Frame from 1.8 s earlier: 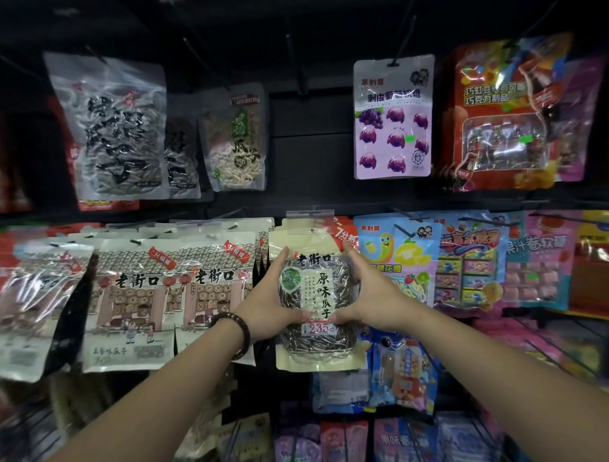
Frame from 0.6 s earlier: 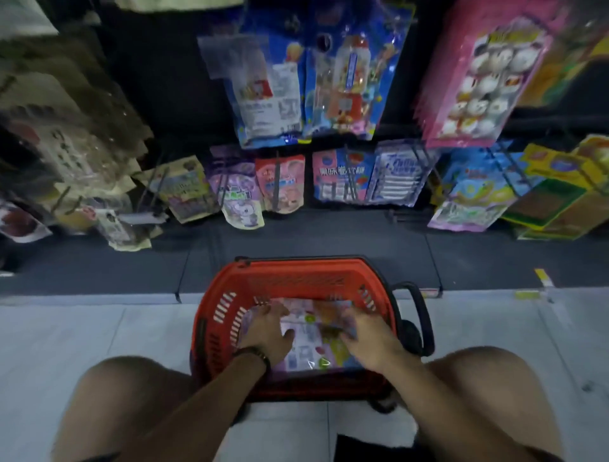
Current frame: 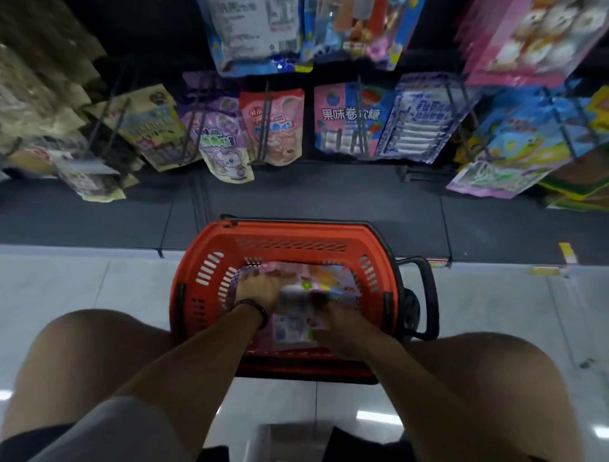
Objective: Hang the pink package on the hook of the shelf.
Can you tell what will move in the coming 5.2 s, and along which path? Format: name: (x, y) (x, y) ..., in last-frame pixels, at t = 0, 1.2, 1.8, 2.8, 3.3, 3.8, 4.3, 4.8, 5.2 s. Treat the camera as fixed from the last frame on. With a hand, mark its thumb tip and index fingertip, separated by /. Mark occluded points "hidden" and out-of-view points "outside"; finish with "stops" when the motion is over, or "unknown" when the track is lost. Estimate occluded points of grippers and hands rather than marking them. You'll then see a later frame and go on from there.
pink and blue marshmallow bag: (303, 297) (310, 243) outside hidden outside outside outside outside outside
left hand: (284, 283)/(294, 270) (241, 278)/(224, 247) unknown
right hand: (310, 334)/(317, 311) (337, 277)/(325, 272) unknown

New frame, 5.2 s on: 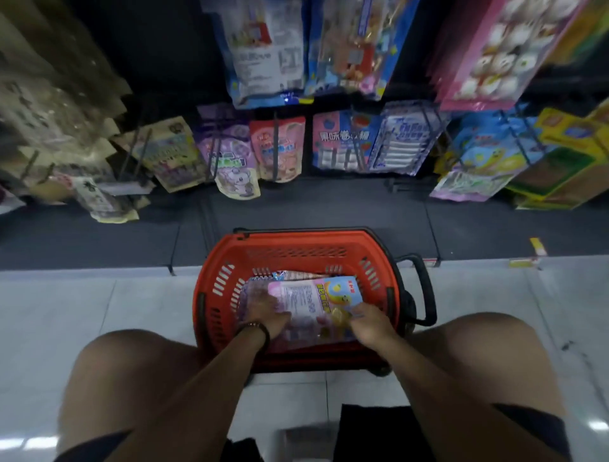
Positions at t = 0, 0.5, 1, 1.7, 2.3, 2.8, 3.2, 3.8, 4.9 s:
pink and blue marshmallow bag: (314, 307) (315, 305) (309, 295) (353, 211) (339, 147) (351, 42) outside outside outside
left hand: (289, 320)/(279, 310) (302, 304)/(283, 304) (285, 307)/(284, 296) (300, 262)/(241, 234) (346, 94)/(354, 70) outside unknown
right hand: (343, 317)/(344, 320) (332, 316)/(334, 313) (328, 312)/(336, 310) (392, 229)/(383, 223) (358, 135)/(337, 94) outside unknown

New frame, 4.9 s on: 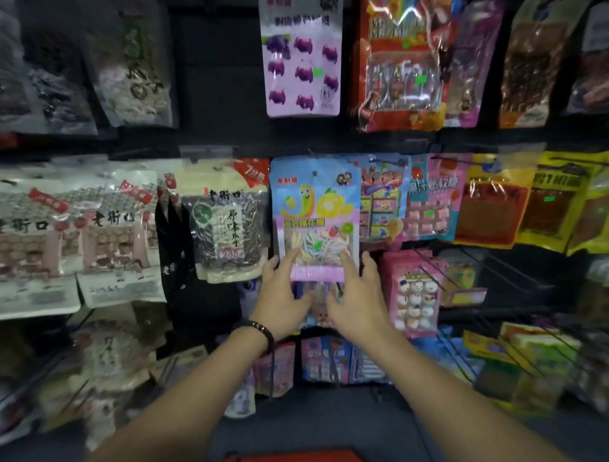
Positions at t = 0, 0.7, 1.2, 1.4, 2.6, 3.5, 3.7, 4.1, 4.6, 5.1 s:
pink and blue marshmallow bag: (316, 221) hidden hidden hidden (315, 208) (315, 208) (315, 208) (315, 208) (315, 208) hidden
pink and blue marshmallow bag: hidden outside outside outside (323, 460) (315, 347) (319, 305) (323, 245) (321, 248) (316, 232)
left hand: (313, 292)/(299, 247) outside outside outside outside (296, 371)/(284, 291) (301, 331)/(293, 244) (310, 256)/(293, 179) (306, 254)/(296, 184) (313, 263)/(292, 204)
right hand: (328, 291)/(344, 250) outside outside outside (347, 452)/(343, 448) (331, 367)/(343, 286) (330, 319)/(348, 242) (337, 253)/(345, 175) (336, 252)/(347, 180) (336, 256)/(355, 202)

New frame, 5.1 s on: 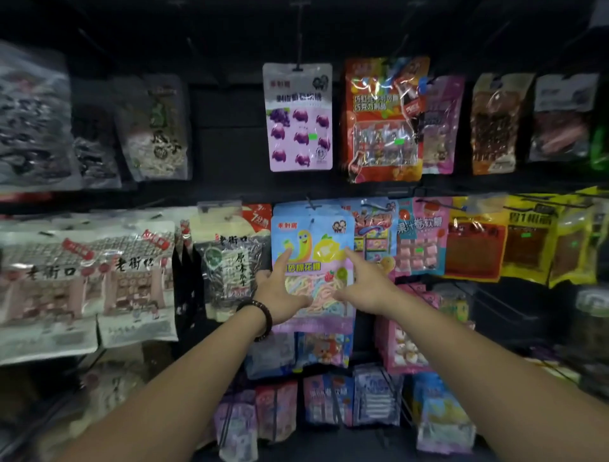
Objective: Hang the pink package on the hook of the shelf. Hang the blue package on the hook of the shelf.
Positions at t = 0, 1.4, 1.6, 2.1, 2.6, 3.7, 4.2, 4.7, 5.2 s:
pink and blue marshmallow bag: (314, 271) hidden hidden hidden (312, 288) stops
blue candy machine bag: hidden outside outside outside outside outside (336, 452) (346, 394) (349, 382)
left hand: (311, 301)/(292, 248) outside outside outside outside outside (323, 438)/(313, 423) (329, 396)/(323, 380) (333, 384)/(328, 369)
right hand: (332, 295)/(347, 245) outside outside outside outside outside/(352, 461) (345, 440)/(346, 406) (357, 396)/(361, 369) (362, 381)/(364, 353)

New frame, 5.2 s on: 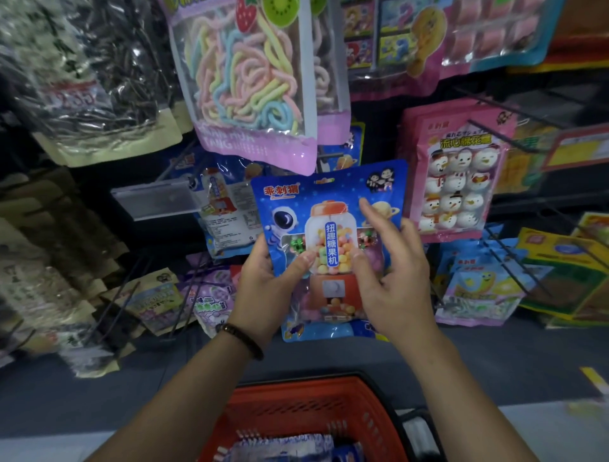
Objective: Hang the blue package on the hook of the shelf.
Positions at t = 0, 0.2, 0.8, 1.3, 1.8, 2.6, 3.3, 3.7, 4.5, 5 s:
blue candy machine bag: (331, 251) (331, 248) (323, 215) (319, 207) (322, 200) stops
blue candy machine bag: outside outside outside outside outside outside (265, 455) (281, 450) (272, 448) (278, 442)
left hand: (309, 255)/(303, 233) (308, 256)/(302, 231) (308, 207)/(279, 205) (296, 231)/(272, 225) outside outside outside/(225, 461) outside outside (224, 460)/(237, 437)
right hand: (361, 248)/(367, 202) (361, 245)/(368, 197) (346, 256)/(362, 205) (345, 304)/(347, 274) outside outside outside outside outside/(285, 450) outside/(301, 413)

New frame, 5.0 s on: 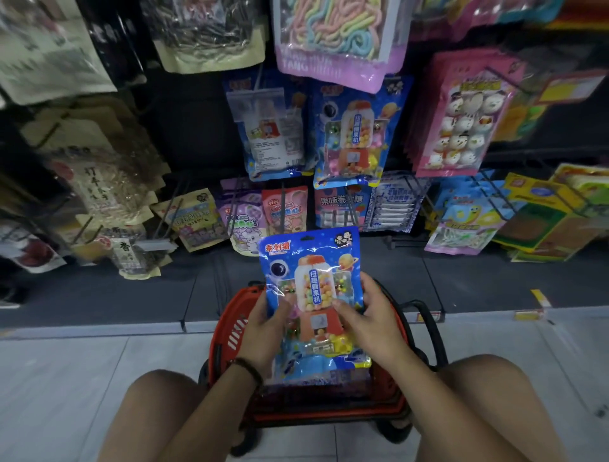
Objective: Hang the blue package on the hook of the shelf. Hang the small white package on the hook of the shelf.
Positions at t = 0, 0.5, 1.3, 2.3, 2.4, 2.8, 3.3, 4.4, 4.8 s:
blue candy machine bag: (316, 303) (352, 213) (366, 160) (355, 141) stops
white candy bag with blue patterned border: (318, 359) (318, 359) (318, 359) (318, 359) (318, 359) (318, 359) (295, 327) (293, 334) (326, 344)
left hand: (290, 297)/(294, 290) (336, 225)/(332, 212) (349, 178)/(344, 162) (334, 159)/(313, 161) (323, 174)/(313, 179) (299, 339)/(296, 340) (290, 360)/(289, 356) (292, 321)/(292, 302) (313, 314)/(283, 282)
right hand: (333, 299)/(341, 274) (376, 214)/(385, 188) (390, 164)/(415, 135) (373, 208)/(376, 191) (370, 223)/(368, 211) (330, 329)/(334, 332) (325, 366)/(327, 363) (349, 296)/(343, 286) (353, 308)/(345, 299)

